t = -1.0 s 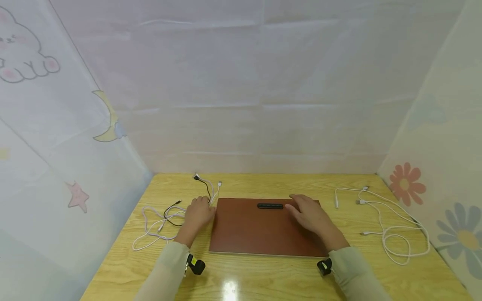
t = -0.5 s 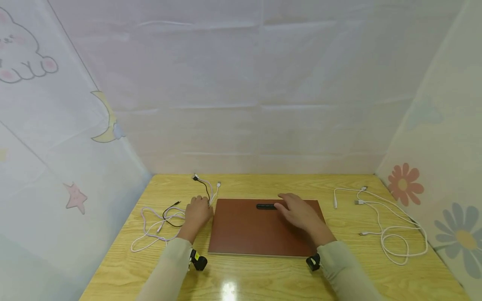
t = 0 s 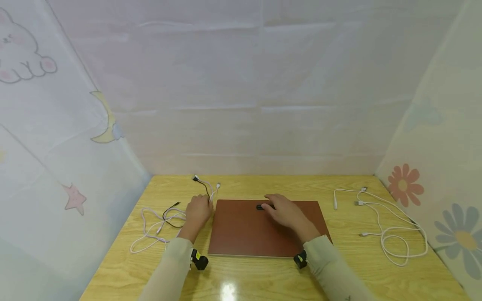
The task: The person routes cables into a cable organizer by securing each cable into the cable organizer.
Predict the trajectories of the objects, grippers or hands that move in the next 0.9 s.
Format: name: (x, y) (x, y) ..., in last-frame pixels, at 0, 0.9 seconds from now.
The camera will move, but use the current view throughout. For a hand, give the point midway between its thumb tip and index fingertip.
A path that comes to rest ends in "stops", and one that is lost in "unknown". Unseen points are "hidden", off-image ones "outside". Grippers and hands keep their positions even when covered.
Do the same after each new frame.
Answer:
right hand: (269, 203) (242, 206)

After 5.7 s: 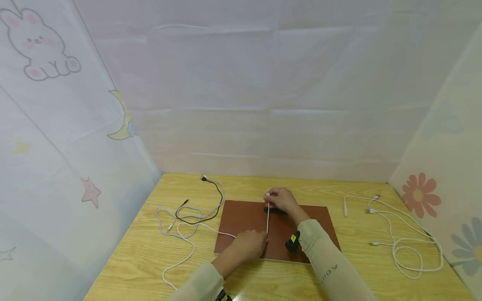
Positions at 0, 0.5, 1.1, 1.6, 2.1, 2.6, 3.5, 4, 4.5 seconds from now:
white USB cable: (203, 225) (204, 225) (204, 225) (203, 225) (204, 224) (204, 224) (207, 223) (232, 235) (221, 232)
left hand: (270, 244) (271, 244) (271, 245) (272, 246) (272, 246) (269, 242) (265, 238) (241, 214) (224, 207)

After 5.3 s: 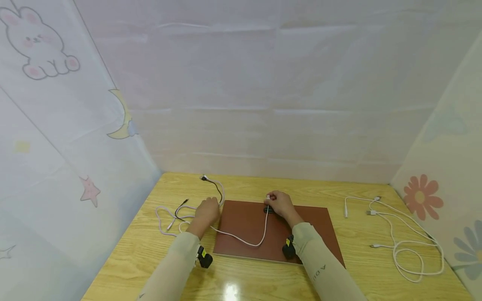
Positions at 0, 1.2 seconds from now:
left hand: (220, 208) (216, 195)

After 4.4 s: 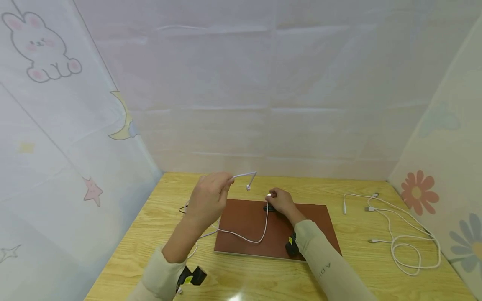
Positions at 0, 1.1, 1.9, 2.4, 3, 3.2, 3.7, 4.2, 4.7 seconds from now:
white USB cable: (221, 231) (211, 222) stops
light purple USB cable: (210, 234) (200, 194) (210, 208) (215, 215) (222, 222) stops
left hand: (238, 183) (251, 190) (257, 223) (257, 246) (261, 256) (263, 258) (265, 260) stops
right hand: (273, 195) (265, 193) (276, 180) (280, 181) (278, 190) (278, 192) (276, 197) stops

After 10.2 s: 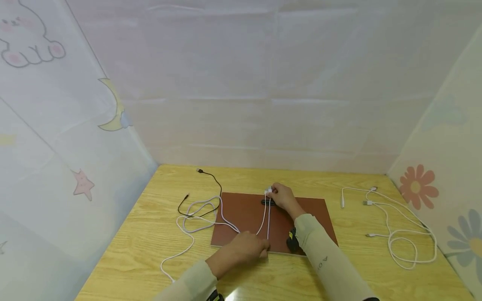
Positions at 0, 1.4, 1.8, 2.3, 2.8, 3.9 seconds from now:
left hand: (271, 255) (268, 255) (268, 252) (268, 250) (265, 245) (227, 194)

